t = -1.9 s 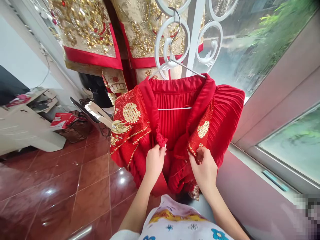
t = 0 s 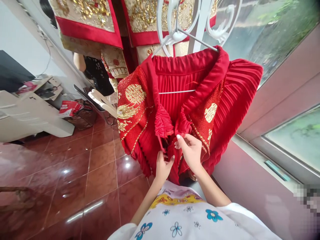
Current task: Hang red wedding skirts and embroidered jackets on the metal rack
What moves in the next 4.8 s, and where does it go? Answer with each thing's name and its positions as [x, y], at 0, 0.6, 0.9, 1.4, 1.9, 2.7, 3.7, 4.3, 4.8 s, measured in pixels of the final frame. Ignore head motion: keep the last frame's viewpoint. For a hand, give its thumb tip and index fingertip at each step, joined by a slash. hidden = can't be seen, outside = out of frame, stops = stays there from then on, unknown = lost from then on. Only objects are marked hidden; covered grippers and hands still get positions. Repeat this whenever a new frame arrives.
red pleated skirt with gold embroidery: [180, 120] [183, 118] [183, 117] [186, 123] [182, 121] [175, 121] [177, 122] stops
left hand: [174, 155]/[168, 150] [184, 164]/[181, 155] [179, 164]/[178, 164] [176, 168]/[179, 166] [177, 165]/[180, 165] [172, 165]/[178, 166] [163, 153]/[162, 160] [175, 144]/[177, 148] [179, 154]/[179, 160]
right hand: [178, 136]/[177, 140] [198, 139]/[196, 145] [180, 162]/[181, 166] [178, 165]/[176, 167] [180, 163]/[181, 166] [177, 161]/[178, 165] [196, 132]/[196, 136] [183, 142]/[182, 146] [174, 145]/[176, 146]

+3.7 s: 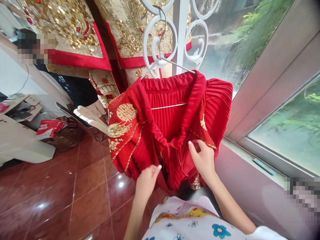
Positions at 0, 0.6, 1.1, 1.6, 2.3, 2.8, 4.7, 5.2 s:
left hand: [160, 167]/[159, 174] [171, 156]/[173, 160] [175, 166]/[177, 172] [172, 150]/[173, 152] [170, 160]/[173, 153] [172, 154]/[172, 155] unknown
right hand: [188, 142]/[189, 146] [178, 153]/[178, 157] [169, 157]/[172, 158] [175, 157]/[178, 156] [175, 160]/[174, 160] [174, 164]/[177, 169] [237, 102]/[226, 114] [207, 112]/[208, 116]

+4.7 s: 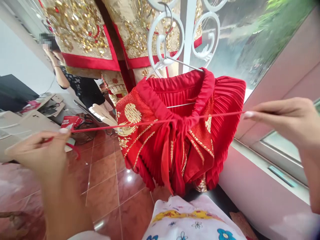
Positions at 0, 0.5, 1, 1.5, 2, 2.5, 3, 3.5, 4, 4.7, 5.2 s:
red pleated skirt with gold embroidery: [178, 133] [177, 135] [176, 137] [175, 139] [176, 140] [176, 139] [176, 139] [176, 140] [178, 141] [171, 143] [174, 144]
right hand: [250, 102]/[237, 115] [216, 113]/[217, 116] [176, 133]/[173, 132] [175, 132]/[176, 133] [174, 135]/[174, 137] [173, 135]/[173, 142] [174, 126]/[173, 133] [197, 117]/[189, 119] unknown

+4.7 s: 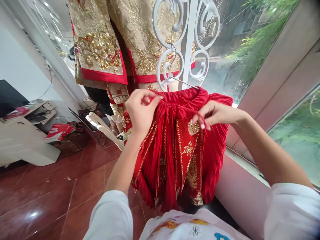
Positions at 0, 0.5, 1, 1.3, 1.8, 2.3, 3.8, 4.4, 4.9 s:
red pleated skirt with gold embroidery: [175, 147] [176, 148] [177, 148] [178, 149] [179, 150] [182, 151] [179, 150] [175, 148] [173, 153]
left hand: [160, 96]/[156, 97] [182, 104]/[178, 105] [168, 110]/[169, 110] [154, 111]/[154, 112] [161, 107]/[154, 105] [169, 96]/[167, 96] [148, 103]/[149, 95] [131, 105]/[131, 104] [125, 109]/[126, 110]
right hand: [199, 127]/[201, 127] [182, 107]/[175, 97] [189, 104]/[186, 104] [197, 108]/[197, 108] [195, 108]/[195, 108] [195, 87]/[191, 99] [218, 111]/[216, 107] [229, 99]/[224, 104] [218, 104]/[216, 107]

